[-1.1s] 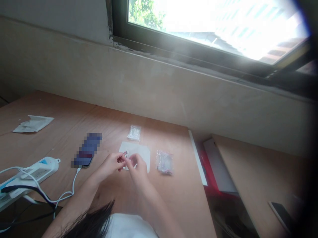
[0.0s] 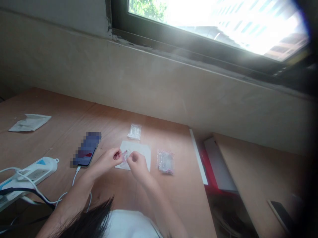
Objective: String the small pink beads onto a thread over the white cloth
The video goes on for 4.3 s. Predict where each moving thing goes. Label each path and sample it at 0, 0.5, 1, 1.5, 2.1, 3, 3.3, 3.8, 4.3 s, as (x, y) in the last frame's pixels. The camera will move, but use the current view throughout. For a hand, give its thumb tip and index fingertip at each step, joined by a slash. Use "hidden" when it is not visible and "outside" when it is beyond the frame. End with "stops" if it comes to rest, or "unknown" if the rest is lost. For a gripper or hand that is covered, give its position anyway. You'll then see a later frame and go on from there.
small clear zip bag: (125, 157) (127, 159) (122, 159) (122, 157) (121, 158) (118, 159) (117, 158) stops
left hand: (122, 158)/(122, 157) (126, 167)/(130, 150) (123, 162)/(127, 151) (126, 162)/(127, 152) (125, 161)/(124, 154) (122, 163)/(121, 154) (120, 161)/(120, 152) stops
right hand: (130, 158)/(131, 161) (134, 154)/(132, 157) (139, 161)/(138, 161) (138, 155)/(137, 153) (134, 157)/(133, 155) (131, 156)/(131, 155) (131, 157)/(131, 156) (131, 159)/(130, 158) (129, 156)/(129, 154)

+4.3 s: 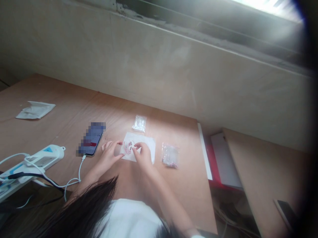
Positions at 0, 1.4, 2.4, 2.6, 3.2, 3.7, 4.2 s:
small clear zip bag: (120, 150) (120, 150) (126, 156) (129, 155) (132, 157) stops
left hand: (124, 152)/(123, 144) (124, 153)/(124, 144) (125, 152)/(126, 151) (126, 153)/(126, 151) (128, 149)/(129, 150) (134, 150)/(132, 157) (132, 149)/(133, 152)
right hand: (134, 148)/(134, 146) (136, 147)/(135, 146) (138, 146)/(139, 145) (141, 146)/(141, 148) (139, 151)/(139, 151) (138, 151)/(136, 153) (138, 152)/(134, 153)

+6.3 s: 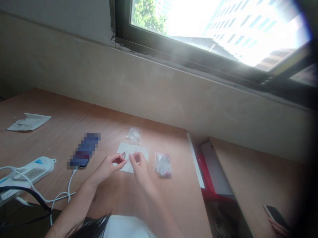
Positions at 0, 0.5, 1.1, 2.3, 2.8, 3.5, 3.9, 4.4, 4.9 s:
small clear zip bag: (127, 162) (124, 162) (120, 160) (113, 158) stops
left hand: (126, 161)/(126, 165) (125, 159)/(126, 166) (116, 160)/(124, 155) (116, 162)/(117, 151) stops
right hand: (132, 156)/(133, 159) (126, 161)/(125, 165) (128, 161)/(127, 163) (125, 153)/(124, 152) (122, 152)/(121, 150) (124, 154)/(123, 155) (122, 154)/(121, 153) (121, 154)/(121, 154) (123, 156)/(122, 157)

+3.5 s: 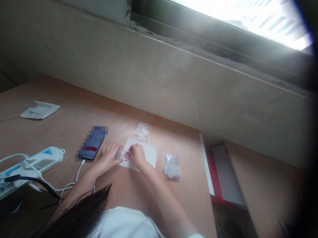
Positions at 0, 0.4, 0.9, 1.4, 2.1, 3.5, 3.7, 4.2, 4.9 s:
small clear zip bag: (120, 154) (122, 154) (122, 154) (121, 155) (124, 155) (132, 157) (133, 161) (135, 162) (170, 164)
left hand: (122, 159)/(124, 148) (125, 158)/(125, 149) (125, 158)/(125, 149) (123, 159)/(124, 149) (126, 160)/(127, 146) (132, 153)/(132, 155) (136, 155)/(135, 161) (139, 159)/(137, 164) (121, 156)/(121, 158)
right hand: (131, 152)/(130, 152) (129, 152)/(129, 151) (129, 152)/(128, 152) (130, 154)/(129, 155) (135, 155)/(134, 151) (142, 155)/(140, 157) (141, 156)/(141, 159) (140, 158)/(140, 160) (177, 158)/(181, 154)

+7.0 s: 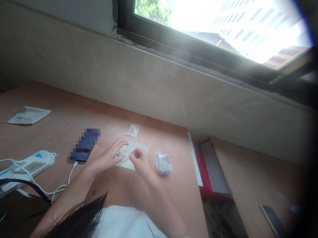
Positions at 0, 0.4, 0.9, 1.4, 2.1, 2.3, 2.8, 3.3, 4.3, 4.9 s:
small clear zip bag: (125, 154) (116, 154) (113, 156) (112, 156) (113, 156) (112, 156) (113, 155) (113, 155) (112, 159) (115, 157)
left hand: (124, 155)/(131, 146) (119, 159)/(120, 146) (116, 162)/(118, 150) (115, 161)/(116, 150) (116, 161)/(116, 150) (115, 161)/(117, 150) (115, 160)/(117, 150) (116, 159)/(116, 150) (115, 163)/(116, 154) (118, 161)/(118, 151)
right hand: (132, 156)/(133, 159) (127, 151)/(125, 154) (129, 155)/(128, 154) (125, 156)/(124, 157) (123, 153)/(121, 153) (123, 153)/(122, 153) (124, 153)/(123, 154) (122, 151)/(121, 151) (121, 157)/(122, 157) (124, 157)/(124, 154)

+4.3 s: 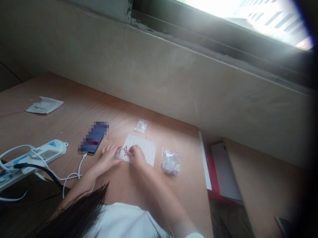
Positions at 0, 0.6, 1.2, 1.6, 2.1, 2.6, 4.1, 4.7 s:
small clear zip bag: (120, 153) (123, 152) (127, 153) (127, 156) (135, 154) (137, 156) (139, 157) (172, 162)
left hand: (123, 158)/(124, 149) (126, 157)/(126, 146) (127, 145)/(130, 142) (126, 147)/(127, 147) (132, 150)/(133, 154) (137, 151)/(136, 157) (138, 153)/(135, 159) (119, 148)/(118, 148)
right hand: (129, 152)/(130, 152) (131, 153)/(132, 150) (133, 153)/(130, 152) (135, 151)/(132, 151) (143, 150)/(141, 152) (141, 153)/(140, 155) (143, 153)/(144, 155) (182, 162)/(190, 162)

